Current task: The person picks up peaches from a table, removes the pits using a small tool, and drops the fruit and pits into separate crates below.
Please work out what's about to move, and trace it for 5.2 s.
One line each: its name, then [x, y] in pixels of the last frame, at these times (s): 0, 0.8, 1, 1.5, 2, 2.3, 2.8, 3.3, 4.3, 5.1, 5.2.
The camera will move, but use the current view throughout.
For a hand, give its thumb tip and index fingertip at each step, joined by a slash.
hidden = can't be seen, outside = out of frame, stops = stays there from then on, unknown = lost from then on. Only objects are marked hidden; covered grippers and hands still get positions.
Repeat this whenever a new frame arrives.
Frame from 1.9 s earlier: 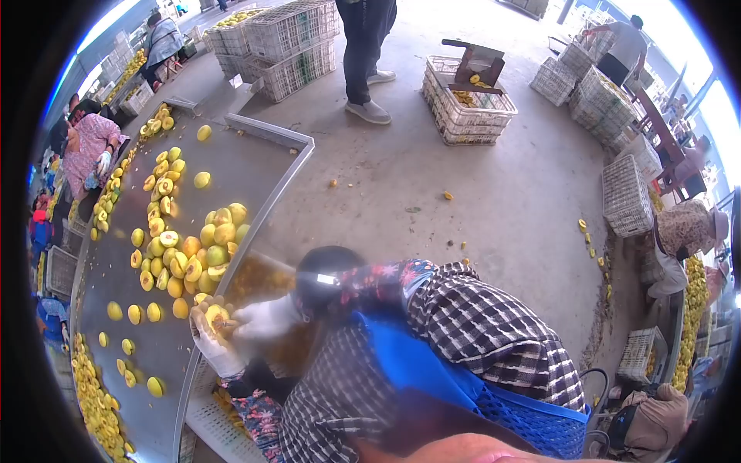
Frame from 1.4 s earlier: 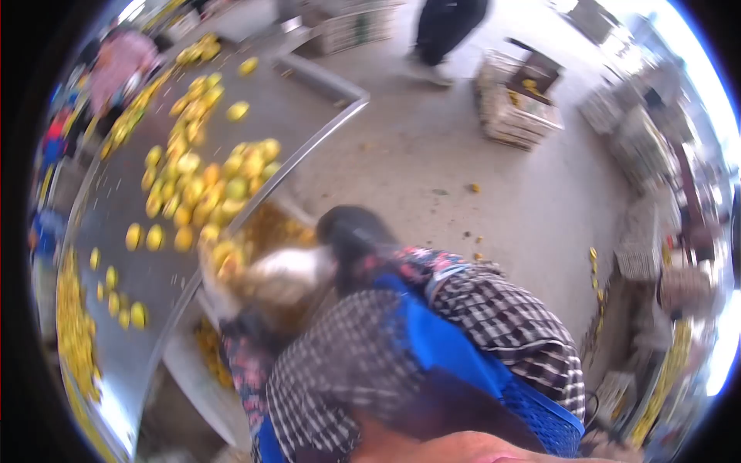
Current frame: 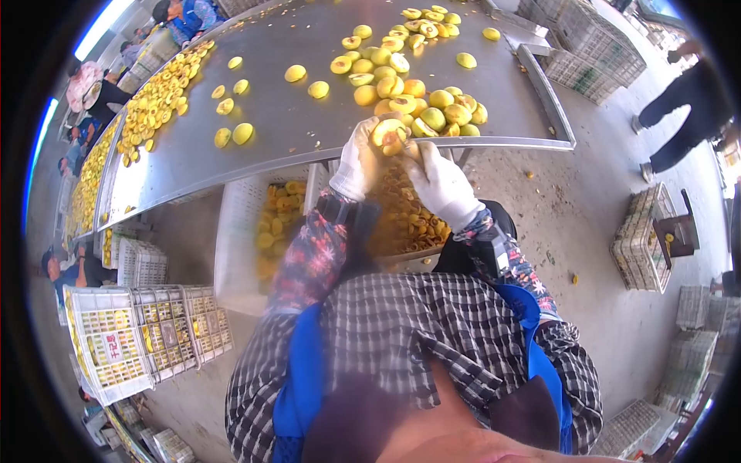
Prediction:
small pitting tool: [408, 146] [424, 172] [421, 175] [426, 196] [434, 181] [486, 93] [484, 96] [479, 94] [470, 90] [408, 146] [404, 152]
yellow peach half: [389, 134] [422, 155] [421, 158] [409, 161] [343, 178] [283, 213] hidden hidden hidden hidden hidden
yellow peach half: [225, 106] [225, 106] [225, 106] [225, 106] [225, 106] [225, 106] [225, 106] [229, 110] [330, 100] [379, 142] [377, 149]
large yellow-green peach half: [243, 133] [243, 133] [243, 133] [243, 133] [243, 133] [243, 133] [246, 113] [346, 135] stops
yellow-green peach half: [222, 138] [222, 138] [222, 138] [222, 138] [222, 138] [222, 138] [251, 132] [368, 120] stops
left hand: [371, 117]/[396, 116] [407, 128]/[426, 126] [417, 131]/[428, 136] [399, 129]/[414, 131] [336, 156]/[350, 160] [262, 171]/[256, 162] [261, 118]/[246, 107] [230, 91]/[217, 93] [334, 93]/[325, 89] [348, 122]/[379, 113] [345, 130]/[376, 120]
right hand: [411, 166]/[419, 148] [420, 189]/[426, 182] [417, 194]/[421, 186] [431, 200]/[424, 221] [438, 193]/[436, 175] [481, 108]/[485, 99] [484, 104]/[483, 98] [480, 102]/[477, 97] [470, 99]/[472, 91] [409, 165]/[413, 138] [404, 175]/[411, 148]

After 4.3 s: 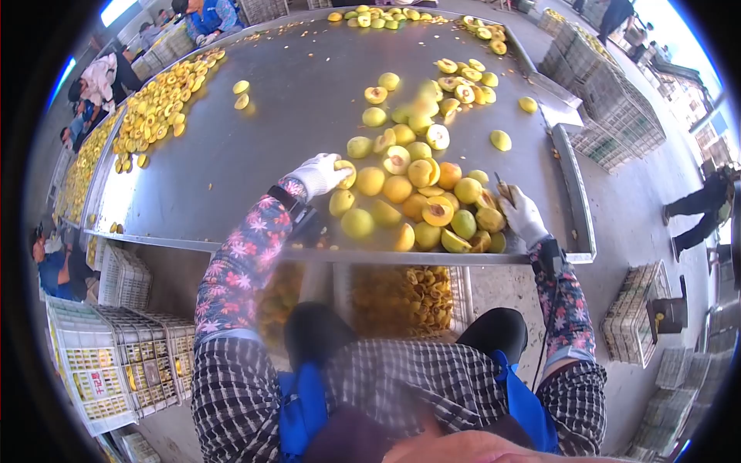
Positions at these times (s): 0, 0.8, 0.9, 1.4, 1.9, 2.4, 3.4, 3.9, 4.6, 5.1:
small pitting tool: [504, 189] [441, 303] [438, 319] [414, 358] hidden hidden [424, 300] [419, 310] [420, 333] [417, 322]
yellow peach half: [344, 174] [408, 299] [404, 306] [400, 357] [388, 350] [391, 300] [422, 287] [424, 292] hidden hidden
small yellow-green peach half: [342, 203] [342, 203] [342, 203] [342, 203] [342, 203] [342, 203] [342, 203] [342, 203] [342, 203] [334, 217]
left hand: [351, 172]/[339, 159] [378, 283]/[418, 270] [374, 292]/[412, 277] [373, 364]/[398, 342] [368, 347]/[393, 319] [379, 297]/[387, 287] [421, 274]/[425, 272] [428, 277]/[436, 280] [273, 259]/[271, 250] [339, 220]/[332, 209]
right hand: [503, 200]/[505, 188] [438, 324]/[449, 292] [433, 342]/[446, 312] [411, 377]/[426, 369] [397, 377]/[414, 361] [394, 335]/[402, 318] [420, 320]/[431, 307] [421, 328]/[412, 318] [425, 346]/[432, 336] [421, 340]/[422, 322]

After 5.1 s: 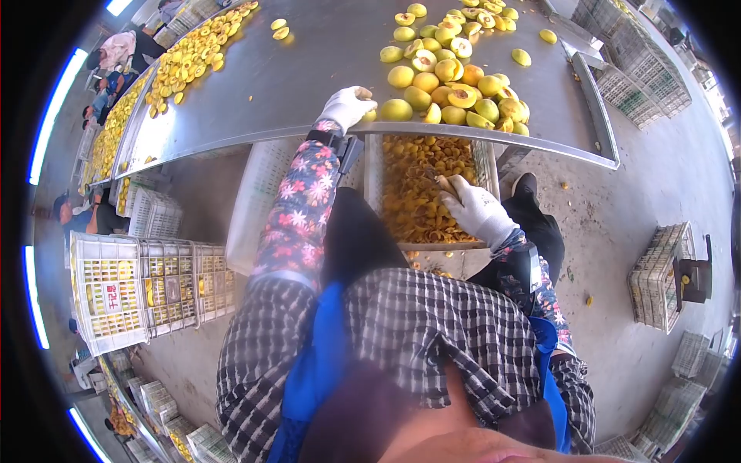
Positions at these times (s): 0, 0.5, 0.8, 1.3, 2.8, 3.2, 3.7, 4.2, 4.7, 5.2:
small pitting tool: [442, 182] [440, 150] [440, 156] [452, 159] [453, 190] [459, 179] [456, 156] [463, 161] [462, 165] [458, 172]
small yellow-green peach half: [367, 112] [425, 136] [433, 140] [439, 144] hidden hidden hidden hidden hidden hidden
large yellow-green peach half: [396, 111] [396, 111] [396, 111] [396, 111] [398, 111] [390, 95] [442, 143] [452, 148] [455, 140] [451, 158]
left hand: [372, 100]/[366, 95] [399, 105]/[425, 111] [411, 110]/[434, 119] [426, 117]/[452, 128] [400, 109]/[385, 92] [372, 85]/[392, 80] [428, 119]/[450, 121] [443, 122]/[462, 129] [451, 130]/[462, 125] [432, 120]/[467, 140]
right hand: [446, 199]/[448, 184] [440, 170]/[449, 153] [438, 180]/[451, 166] [452, 182]/[462, 165] [459, 204]/[460, 191] [463, 197]/[465, 171] [455, 176]/[466, 160] [461, 183]/[471, 169] [458, 184]/[457, 174] [458, 188]/[447, 179]

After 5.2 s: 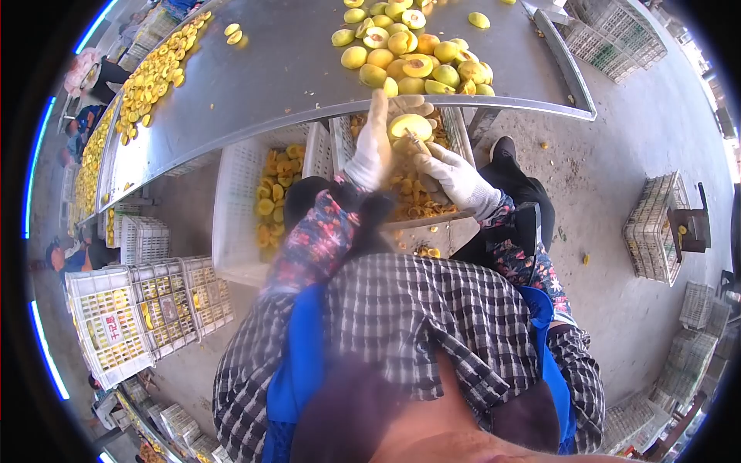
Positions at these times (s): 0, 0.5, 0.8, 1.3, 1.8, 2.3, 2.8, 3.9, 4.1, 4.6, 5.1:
small pitting tool: [417, 141] [402, 142] [425, 160] [418, 153] [420, 125] [418, 128] [413, 139] [410, 139] [409, 139] [409, 139] [407, 149]
yellow peach half: [390, 87] [390, 87] [390, 87] [386, 87] [384, 103] [407, 115] [402, 128] [398, 131] [401, 130] [394, 133] [396, 137]
left hand: [378, 91]/[421, 107] [372, 94]/[395, 102] [272, 112]/[269, 109] [376, 88]/[394, 82] [371, 95]/[388, 83] [384, 96]/[408, 90] [391, 115]/[409, 113] [384, 107]/[410, 115] [384, 105]/[412, 113] [384, 102]/[411, 121] [395, 111]/[412, 138]
right hand: [418, 158]/[407, 150] [416, 152]/[404, 171] [424, 174]/[428, 160] [423, 172]/[425, 154] [419, 145]/[425, 126] [421, 150]/[428, 137] [417, 164]/[424, 149] [411, 163]/[420, 147] stops

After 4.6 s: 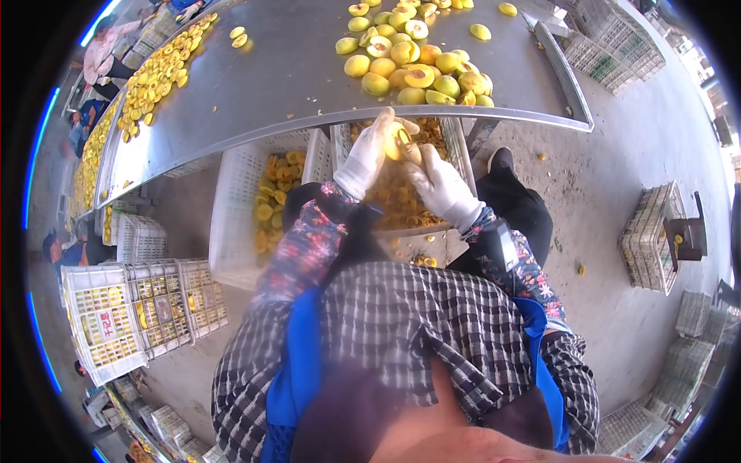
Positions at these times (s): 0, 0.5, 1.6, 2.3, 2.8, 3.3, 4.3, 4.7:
small pitting tool: [409, 148] [407, 158] [407, 170] [424, 165] [418, 172] [419, 139] stops
yellow-green peach half: [375, 83] [375, 83] [375, 83] [375, 83] [373, 80] [369, 100] [397, 121] [403, 123]
left hand: [386, 111]/[412, 130] [396, 120]/[412, 147] [392, 113]/[411, 138] [297, 119]/[296, 124] [387, 82]/[365, 68] [344, 86]/[372, 71] [376, 99]/[397, 98] [388, 105]/[404, 105]
right hand: [409, 172]/[418, 158] [412, 177]/[416, 159] [411, 178]/[404, 172] [425, 180]/[423, 177] [426, 189]/[428, 169] [419, 159]/[424, 137] [409, 156]/[422, 143] [414, 164]/[427, 145]

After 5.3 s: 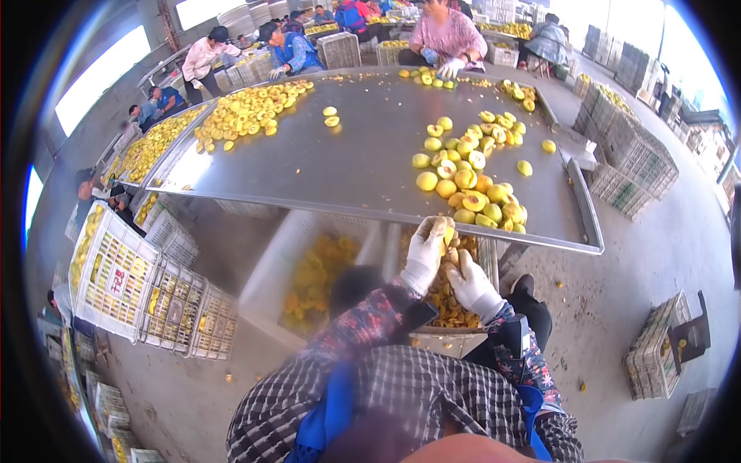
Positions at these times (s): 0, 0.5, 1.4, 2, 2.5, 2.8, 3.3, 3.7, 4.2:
small pitting tool: [452, 255] [436, 279] [440, 288] [455, 243] [453, 245] [453, 239] [466, 234] [471, 257] [467, 262]
yellow-green peach half: [447, 234] [414, 270] [432, 274] [454, 230] [455, 226] [456, 221] [440, 212] hidden hidden
left hand: [443, 225]/[451, 224] [396, 241]/[423, 232] [425, 239]/[440, 242] [457, 213]/[465, 221] [459, 213]/[465, 223] [462, 205]/[466, 212] [438, 194]/[448, 200] [367, 195]/[360, 186] [431, 183]/[427, 169]
right hand: [449, 270]/[457, 252] [429, 297]/[443, 274] [441, 302]/[429, 290] [460, 247]/[450, 258] [455, 254]/[445, 255] [458, 241]/[452, 249] [472, 240]/[462, 254] [474, 265]/[467, 269] [467, 269]/[463, 274]

